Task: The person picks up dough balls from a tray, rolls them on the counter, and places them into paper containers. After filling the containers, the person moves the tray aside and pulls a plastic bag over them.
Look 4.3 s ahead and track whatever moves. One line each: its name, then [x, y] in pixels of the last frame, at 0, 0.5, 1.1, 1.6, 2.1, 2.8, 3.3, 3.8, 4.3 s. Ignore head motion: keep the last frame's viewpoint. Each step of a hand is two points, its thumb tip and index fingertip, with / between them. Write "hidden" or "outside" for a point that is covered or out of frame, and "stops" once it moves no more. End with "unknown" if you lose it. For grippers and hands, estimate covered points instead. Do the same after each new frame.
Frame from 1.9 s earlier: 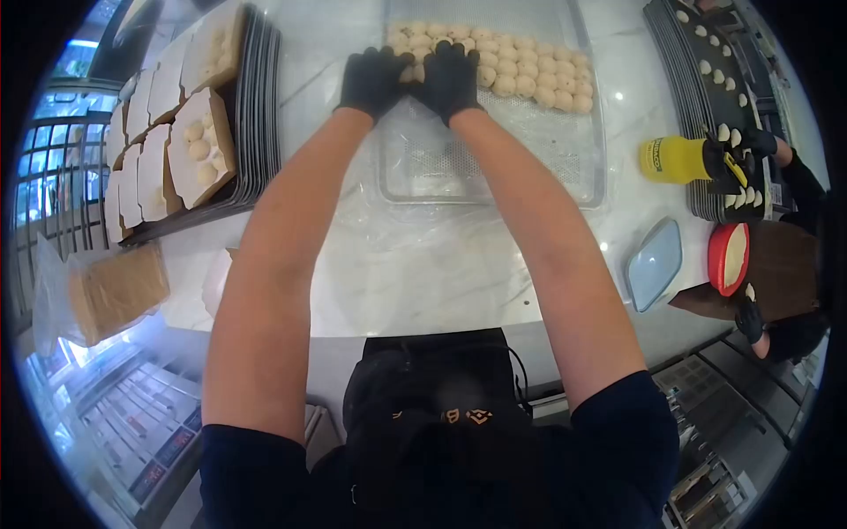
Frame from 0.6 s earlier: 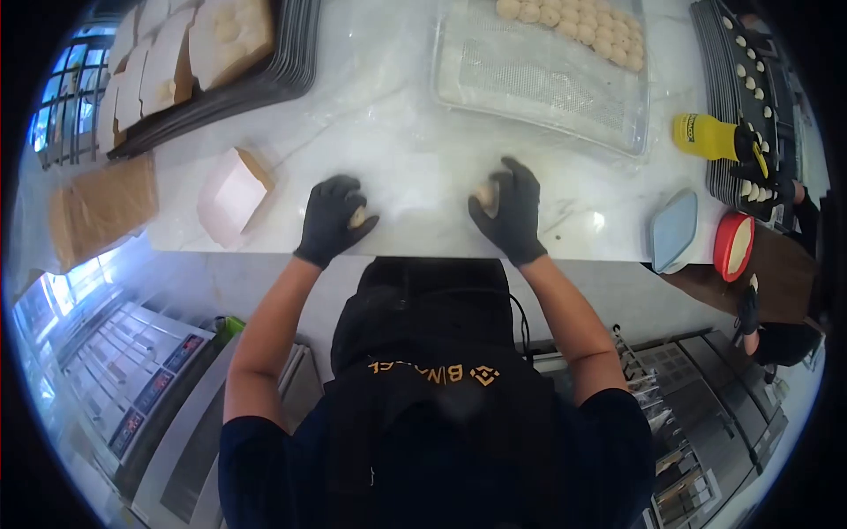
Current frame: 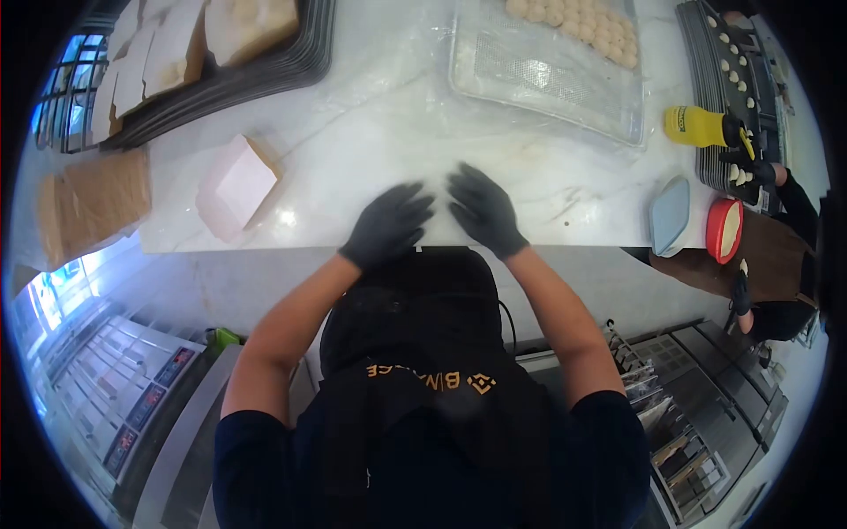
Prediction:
small pale dough ball: [368, 194] [361, 194] hidden hidden hidden [368, 202] [375, 209] [383, 217] [352, 201]
small pale dough ball: [490, 176] [498, 174] [490, 192] [493, 194] [495, 195] [500, 181] [490, 183] [480, 184] [480, 153]
left hand: [419, 219]/[426, 196] [380, 193]/[381, 179] [394, 218]/[398, 214] [419, 193]/[418, 180] [403, 208]/[407, 196] [388, 190]/[390, 180] [416, 188]/[418, 182] [395, 220]/[399, 195] [336, 207]/[328, 174]
right hand: [464, 187]/[467, 167] [482, 181]/[482, 169] [478, 182]/[479, 168] [459, 172]/[462, 158] [473, 193]/[474, 185] [474, 180]/[476, 165] [454, 172]/[456, 157] [482, 193]/[496, 162] [462, 166]/[465, 133]

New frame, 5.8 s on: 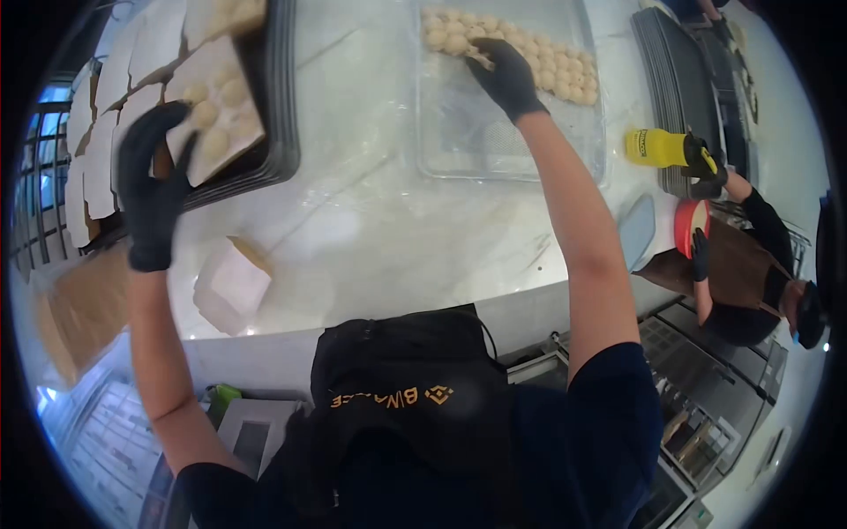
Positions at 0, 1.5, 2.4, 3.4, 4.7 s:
small pale dough ball: hidden [455, 51] [424, 266] hidden hidden
small pale dough ball: hidden [475, 55] [460, 51] hidden [495, 229]
left hand: [190, 132]/[185, 107] [448, 56]/[438, 49] [437, 256]/[430, 251] [396, 297]/[389, 289] [372, 286]/[370, 271]
right hand: [469, 59]/[475, 42] [461, 56]/[471, 37] [452, 52]/[465, 43] [478, 265]/[479, 249] [474, 239]/[482, 223]

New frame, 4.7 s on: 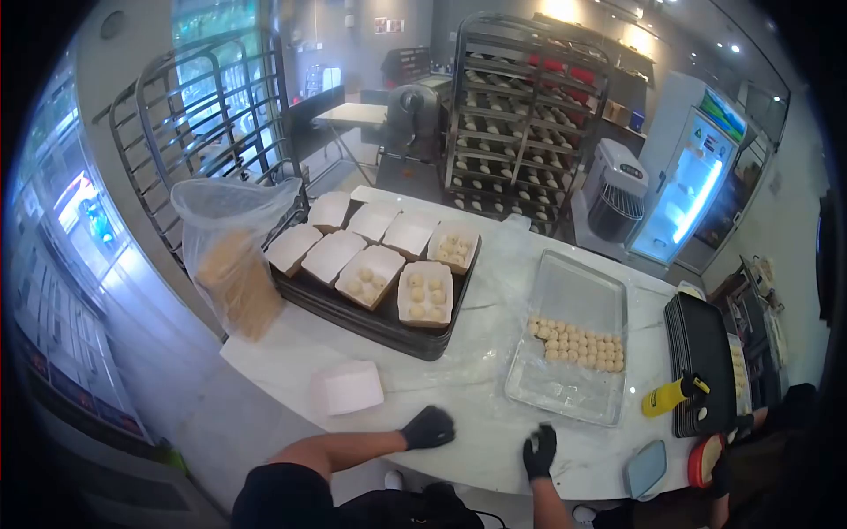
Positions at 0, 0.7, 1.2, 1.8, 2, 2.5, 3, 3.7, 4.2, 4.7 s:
small pale dough ball: [535, 443] [527, 462] [523, 452] [517, 440] [516, 435] hidden hidden hidden [523, 441] [519, 442]
left hand: [444, 440]/[447, 433] [451, 452]/[455, 448] [458, 440]/[462, 434] [456, 453]/[459, 449] [480, 432]/[484, 425] [472, 462]/[476, 459] [447, 461]/[452, 455] [453, 459]/[459, 455] [457, 436]/[460, 431] [473, 455]/[476, 449]
right hand: [517, 448]/[527, 437] [515, 456]/[522, 449] [518, 437]/[525, 432] [508, 461]/[515, 457] [512, 438]/[518, 435] [495, 456]/[502, 447] [514, 456]/[522, 449] [506, 461]/[513, 453] [515, 438]/[525, 428] [490, 449]/[497, 438]

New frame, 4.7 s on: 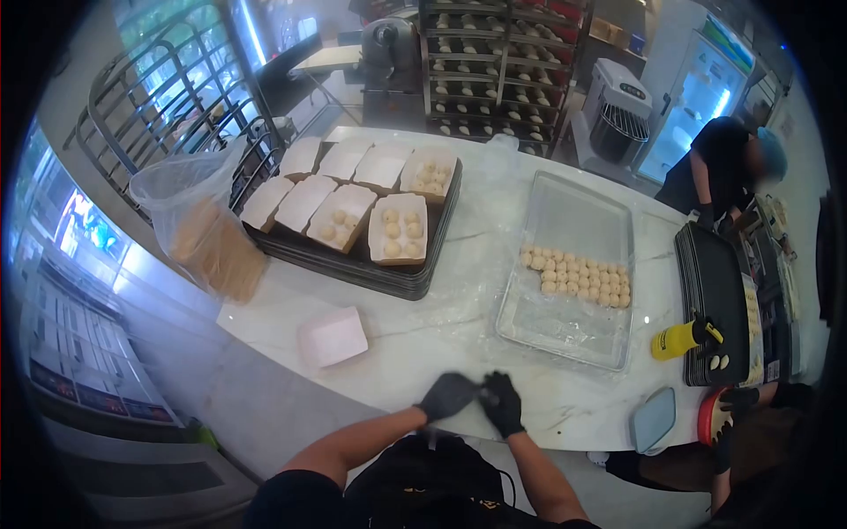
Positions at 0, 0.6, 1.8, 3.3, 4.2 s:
small pale dough ball: hidden hidden [312, 205] [360, 204] hidden
small pale dough ball: [513, 387] [508, 387] [389, 249] hidden hidden
left hand: [465, 403]/[468, 396] [449, 401]/[457, 394] [319, 209]/[319, 192] [363, 209]/[368, 198] [547, 287]/[559, 272]
right hand: [482, 395]/[489, 383] [491, 397]/[500, 386] [387, 260]/[395, 229] [553, 312]/[562, 301] [567, 307]/[578, 300]

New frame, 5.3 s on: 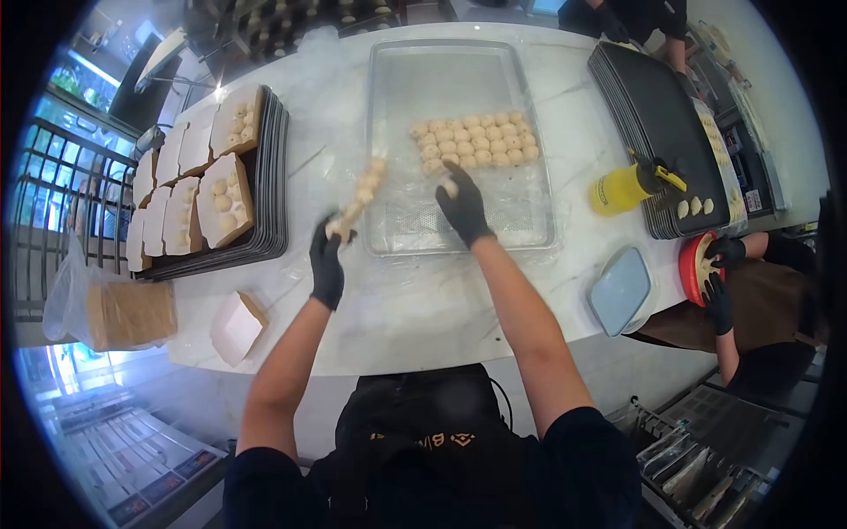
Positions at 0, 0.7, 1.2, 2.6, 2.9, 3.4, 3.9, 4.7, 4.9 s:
small pale dough ball: [339, 230] [331, 326] [344, 354] [334, 363] hidden hidden hidden hidden [327, 334]
clump of stuck-together dough balls: [369, 183] [388, 199] stops
left hand: [333, 228]/[328, 212] [344, 324]/[342, 313] [353, 350]/[349, 347] [345, 362]/[338, 357] [360, 336]/[358, 315] [359, 357]/[363, 354] [359, 372]/[360, 365] [362, 371]/[362, 365] [345, 346]/[343, 341]
right hand: [437, 191]/[443, 164] [450, 207]/[457, 197] [462, 194]/[474, 173] [389, 321]/[391, 305] [409, 302]/[414, 289] [390, 317]/[393, 307] [393, 350]/[401, 340] [393, 342]/[398, 333] [406, 314]/[412, 300]

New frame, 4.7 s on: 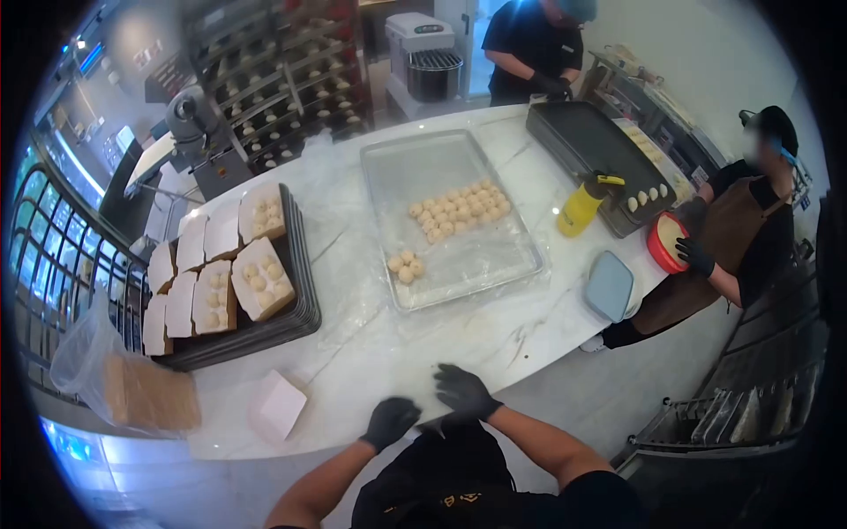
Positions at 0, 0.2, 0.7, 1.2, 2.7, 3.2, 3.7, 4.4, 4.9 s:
small pale dough ball: hidden [374, 392] [405, 387] hidden [396, 410] hidden hidden [396, 376] [386, 403]
small pale dough ball: hidden hidden hidden hidden hidden [458, 365] [444, 366] [424, 366] [437, 371]
left hand: [416, 416]/[414, 411] [393, 399]/[390, 395] [409, 387]/[410, 379] [414, 398]/[413, 396] [403, 398]/[406, 393] [379, 404]/[378, 399] [407, 377]/[406, 375] [399, 380]/[398, 367] [393, 408]/[385, 391]
right hand: [438, 382]/[440, 372] [444, 354]/[446, 340] [430, 363]/[431, 353] [439, 376]/[437, 365] [428, 391]/[425, 379] [446, 375]/[448, 367] [416, 373]/[416, 362] [420, 370]/[418, 355] [440, 381]/[432, 361]

